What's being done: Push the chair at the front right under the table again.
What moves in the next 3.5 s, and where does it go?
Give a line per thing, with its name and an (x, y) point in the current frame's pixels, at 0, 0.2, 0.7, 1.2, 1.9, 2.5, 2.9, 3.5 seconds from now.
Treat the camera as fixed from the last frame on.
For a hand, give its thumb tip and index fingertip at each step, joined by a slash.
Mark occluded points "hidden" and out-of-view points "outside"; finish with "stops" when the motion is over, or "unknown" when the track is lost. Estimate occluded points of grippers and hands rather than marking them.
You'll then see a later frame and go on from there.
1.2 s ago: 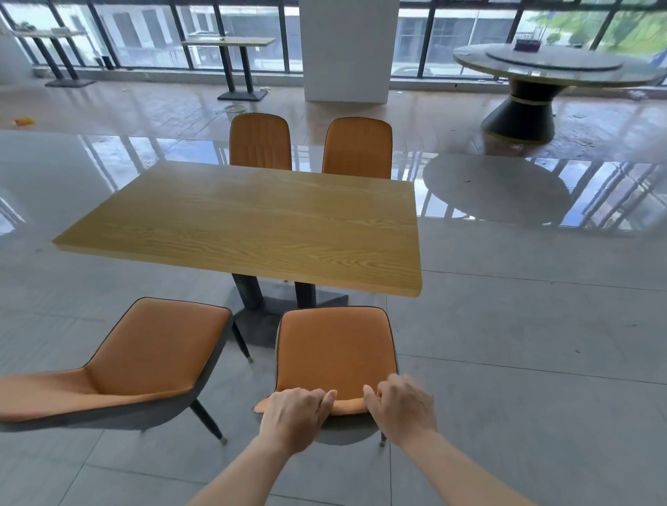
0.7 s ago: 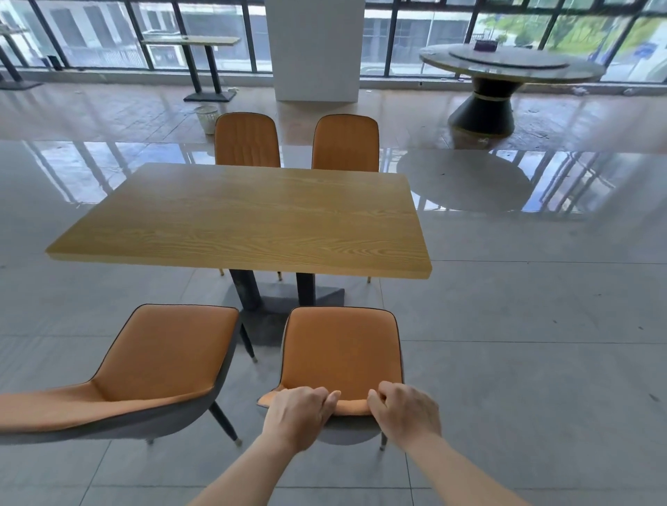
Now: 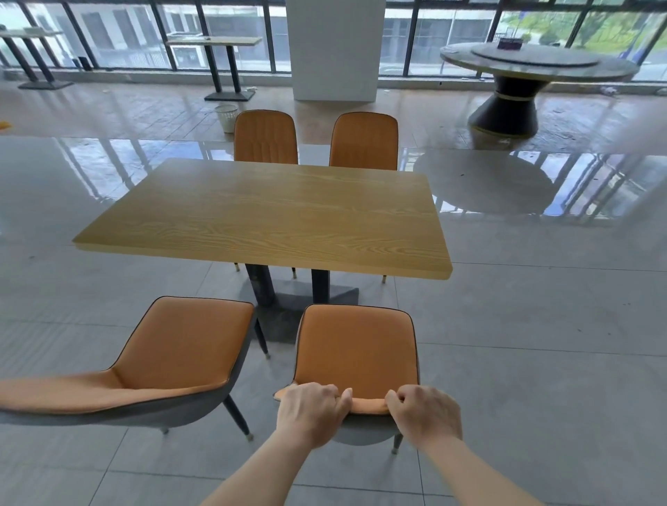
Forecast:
orange padded chair with grey shell: (354, 370) (347, 372) (333, 376) (331, 380) (322, 373) (318, 372) stops
left hand: (347, 386)/(329, 404) (350, 392)/(328, 412) (326, 396)/(303, 420) (329, 403)/(306, 429) (315, 391)/(294, 416) stops
right hand: (396, 390)/(406, 414) (395, 390)/(406, 414) (376, 407)/(388, 432) (379, 406)/(391, 429) (366, 402)/(378, 424) (365, 400)/(376, 426) (360, 401)/(375, 425) (360, 398)/(373, 422)

